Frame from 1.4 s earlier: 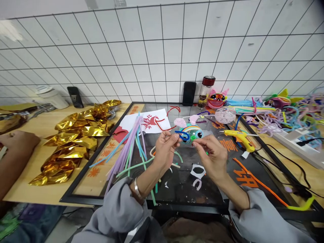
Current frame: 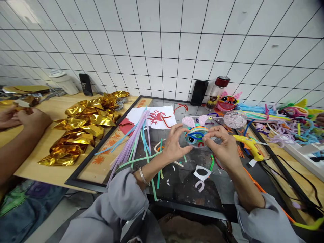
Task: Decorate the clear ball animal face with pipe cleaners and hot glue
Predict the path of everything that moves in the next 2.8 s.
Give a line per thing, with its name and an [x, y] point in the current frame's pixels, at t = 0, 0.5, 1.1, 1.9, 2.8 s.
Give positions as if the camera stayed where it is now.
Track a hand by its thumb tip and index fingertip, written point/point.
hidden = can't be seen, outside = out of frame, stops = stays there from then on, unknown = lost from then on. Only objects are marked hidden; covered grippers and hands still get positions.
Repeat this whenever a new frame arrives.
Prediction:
blue pipe cleaner loop: [196, 135] [191, 139] [193, 137] stops
left hand: [191, 147]/[190, 133] [192, 148]/[187, 133] [192, 143]/[191, 135] [185, 137]/[186, 135] [190, 134]/[189, 137]
right hand: [203, 137]/[204, 139] [198, 141]/[197, 144] [200, 138]/[200, 142] [200, 136]/[200, 140] [200, 135]/[200, 139]

